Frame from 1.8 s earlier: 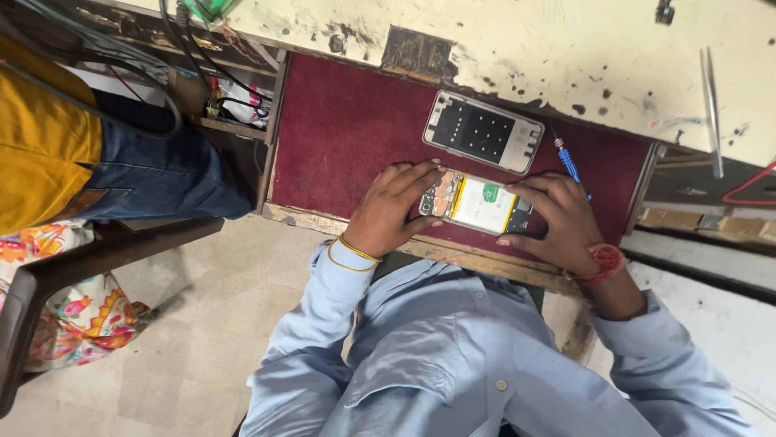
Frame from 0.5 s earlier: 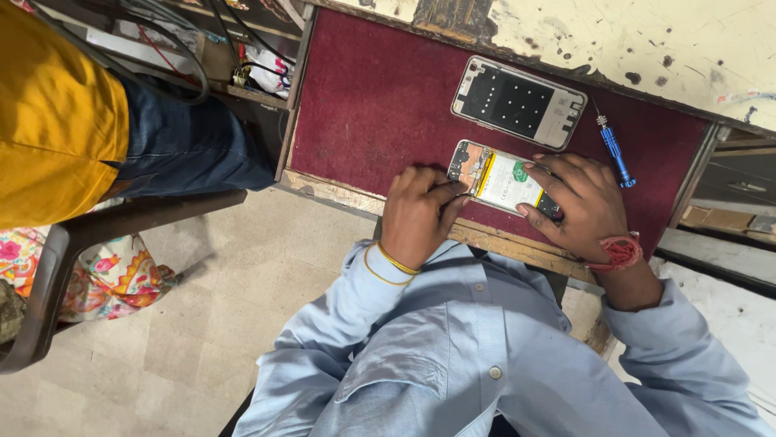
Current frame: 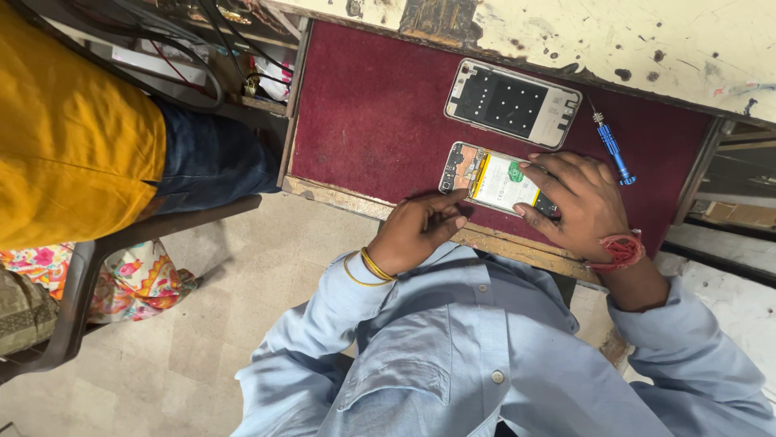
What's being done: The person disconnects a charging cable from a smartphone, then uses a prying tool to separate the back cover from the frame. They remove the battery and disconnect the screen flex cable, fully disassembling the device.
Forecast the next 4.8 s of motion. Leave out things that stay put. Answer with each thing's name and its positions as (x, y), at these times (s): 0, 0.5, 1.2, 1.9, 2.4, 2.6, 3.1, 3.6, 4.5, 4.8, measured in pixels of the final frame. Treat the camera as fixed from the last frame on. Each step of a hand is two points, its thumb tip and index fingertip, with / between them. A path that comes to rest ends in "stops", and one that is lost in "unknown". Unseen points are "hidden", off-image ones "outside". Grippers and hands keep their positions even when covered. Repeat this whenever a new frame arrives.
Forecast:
opened smartphone with cracked screen: (501, 182) (472, 168) (470, 173) (426, 160) (389, 180) (370, 207) (373, 189) (371, 177) (359, 187) (353, 187)
white battery with yellow edge: (504, 183) (504, 183) (504, 183) (504, 183) (504, 183) (504, 183) (504, 183) (504, 183) (363, 189) (361, 192)
left hand: (463, 219)/(462, 187) (442, 216)/(447, 176) (421, 205)/(428, 165) (380, 184)/(392, 164) (348, 201)/(358, 182) (338, 226)/(342, 203) (351, 212)/(344, 152) (351, 201)/(343, 140) (340, 209)/(333, 153) (339, 200)/(359, 171)
right hand: (518, 202)/(524, 161) (489, 192)/(494, 153) (484, 197)/(490, 158) (441, 186)/(445, 147) (404, 204)/(406, 167) (382, 216)/(384, 192) (386, 191)/(388, 176) (386, 178)/(385, 162) (375, 191)/(375, 172) (383, 193)/(374, 185)

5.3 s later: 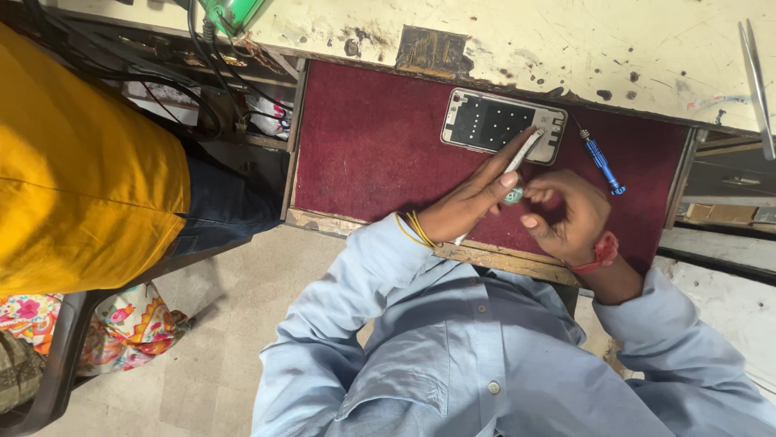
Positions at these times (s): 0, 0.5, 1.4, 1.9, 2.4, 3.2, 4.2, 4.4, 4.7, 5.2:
opened smartphone with cracked screen: (501, 183) (526, 194) (514, 183) (508, 179) (516, 245) (508, 226) (426, 140) (425, 136) (481, 128) (511, 178)
white battery with yellow edge: hidden hidden hidden hidden hidden (519, 292) (507, 182) (505, 188) (516, 197) (516, 197)
left hand: (514, 184)/(527, 138) (548, 196)/(553, 121) (531, 162)/(546, 117) (527, 157)/(535, 112) (539, 215)/(542, 177) (516, 210)/(525, 172) (386, 119)/(401, 66) (389, 127)/(385, 72) (429, 140)/(412, 71) (475, 136)/(534, 164)
right hand: (516, 212)/(533, 185) (530, 206)/(523, 198) (531, 179)/(511, 182) (521, 185)/(509, 173) (518, 253)/(521, 257) (536, 245)/(553, 253) (490, 199)/(501, 184) (508, 184)/(505, 172) (558, 133)/(540, 129) (551, 122)/(537, 115)

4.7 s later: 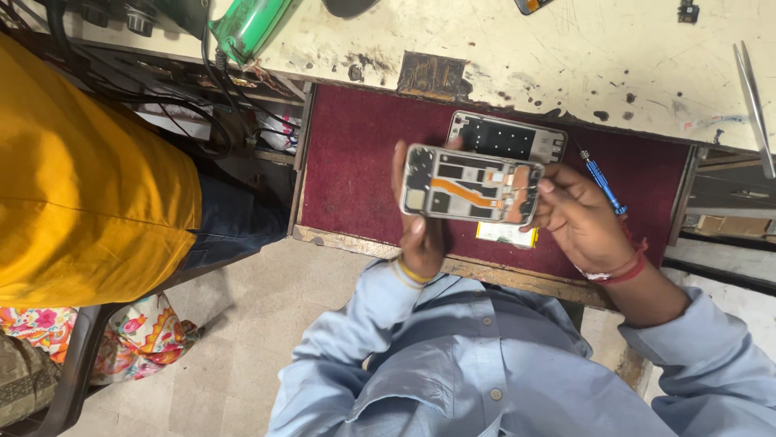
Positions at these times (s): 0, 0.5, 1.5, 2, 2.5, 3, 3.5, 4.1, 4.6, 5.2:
opened smartphone with cracked screen: (470, 186) (503, 231) (512, 182) (501, 175) (503, 164) (521, 171) (495, 170) (483, 193) (505, 203) (526, 186)
left hand: (415, 208)/(400, 136) (465, 191)/(526, 216) (494, 173)/(518, 148) (487, 172)/(500, 127) (515, 185)/(484, 108) (559, 182)/(535, 120) (526, 193)/(498, 127) (500, 221)/(475, 154) (511, 193)/(517, 180) (571, 209)/(543, 148)
right hand: (549, 186)/(532, 180) (540, 177)/(528, 168) (515, 173)/(527, 164) (507, 180)/(513, 165) (512, 203)/(517, 170) (545, 201)/(544, 175) (521, 191)/(521, 177) (500, 212)/(504, 213) (534, 206)/(529, 193) (535, 230)/(545, 215)

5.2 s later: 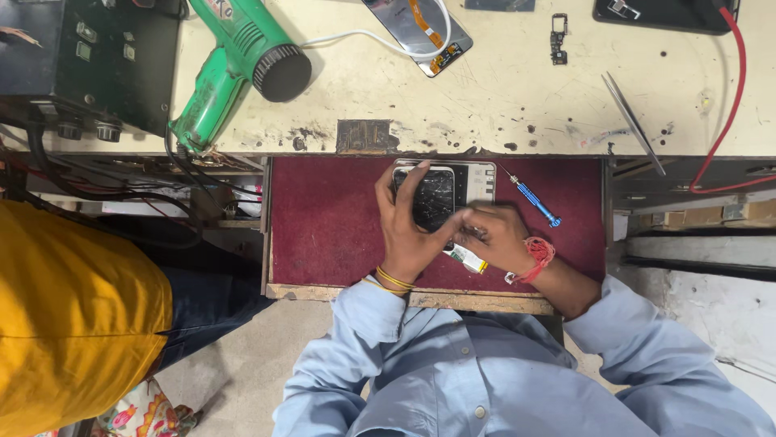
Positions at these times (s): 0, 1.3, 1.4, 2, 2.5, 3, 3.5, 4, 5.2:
opened smartphone with cracked screen: (427, 199) (371, 206) (377, 189) (372, 160) (377, 219) (366, 217) (364, 198) (361, 197) (368, 187)
thin metal prying blade: hidden hidden hidden hidden (459, 230) (438, 206) (418, 182) (411, 169) (398, 170)
left hand: (461, 211)/(420, 165) (409, 206)/(367, 179) (413, 194)/(372, 163) (406, 167)/(366, 129) (406, 227)/(370, 197) (397, 223)/(359, 193) (394, 205)/(345, 172) (390, 206)/(336, 174) (396, 194)/(353, 165)

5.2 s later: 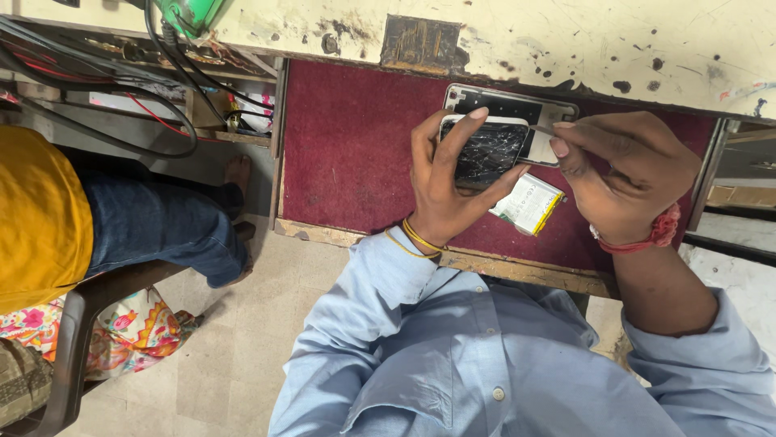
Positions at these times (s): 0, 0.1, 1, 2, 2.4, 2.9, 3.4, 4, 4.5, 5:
opened smartphone with cracked screen: (485, 152) (485, 152) (492, 174) (448, 184) (442, 186) (448, 168) (451, 145) (453, 145) (454, 157) (459, 158)
thin metal prying blade: (549, 131) (547, 131) (553, 176) (571, 220) (577, 235) (557, 157) (519, 126) (519, 148) (512, 192) (542, 146)
left hand: (522, 167)/(476, 113) (520, 167)/(476, 114) (528, 185)/(486, 139) (485, 193)/(440, 151) (478, 198)/(433, 153) (484, 178)/(441, 134) (484, 153)/(440, 112) (486, 154)/(440, 113) (487, 163)/(445, 131) (491, 164)/(449, 130)
right hand: (551, 140)/(566, 127) (554, 143)/(564, 123) (555, 178)/(567, 165) (549, 213)/(564, 205) (580, 241)/(564, 206) (569, 169)/(578, 163) (519, 134)/(551, 118) (502, 137)/(518, 131) (491, 153)/(500, 148) (514, 146)/(531, 131)

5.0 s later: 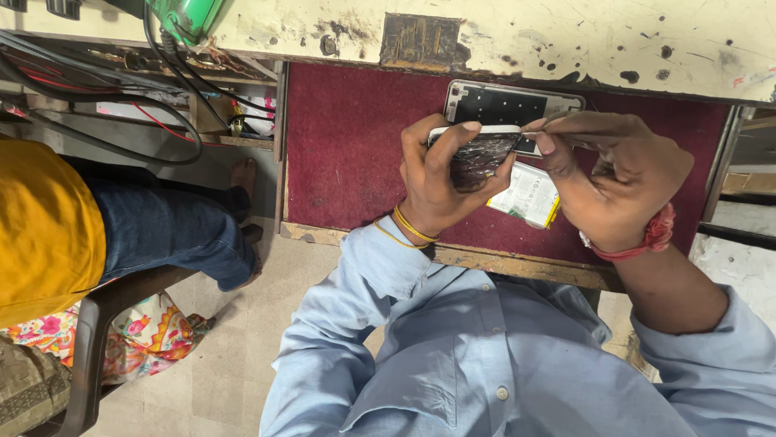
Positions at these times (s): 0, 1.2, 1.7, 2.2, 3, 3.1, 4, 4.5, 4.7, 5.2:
opened smartphone with cracked screen: (477, 153) (482, 158) (484, 160) (491, 158) (492, 152) (495, 151) (506, 172) (511, 155) (519, 169) (526, 169)
thin metal prying blade: (567, 137) (591, 121) (594, 123) (602, 123) (602, 117) (606, 116) (618, 159) (624, 137) (624, 157) (631, 161)
left hand: (509, 158)/(467, 124) (518, 169)/(490, 147) (521, 172)/(484, 155) (525, 170)/(489, 153) (526, 159)/(500, 152) (530, 163)/(500, 157) (548, 178)/(521, 182) (558, 173)/(521, 152) (557, 174)/(528, 163) (542, 184)/(526, 167)
right hand: (537, 139)/(555, 121) (561, 146)/(576, 135) (555, 151)/(569, 146) (564, 148)/(569, 140) (564, 145)/(573, 142) (569, 146)/(585, 146) (582, 179)/(600, 167) (583, 159)/(602, 147) (585, 170)/(603, 159) (595, 179)/(633, 181)

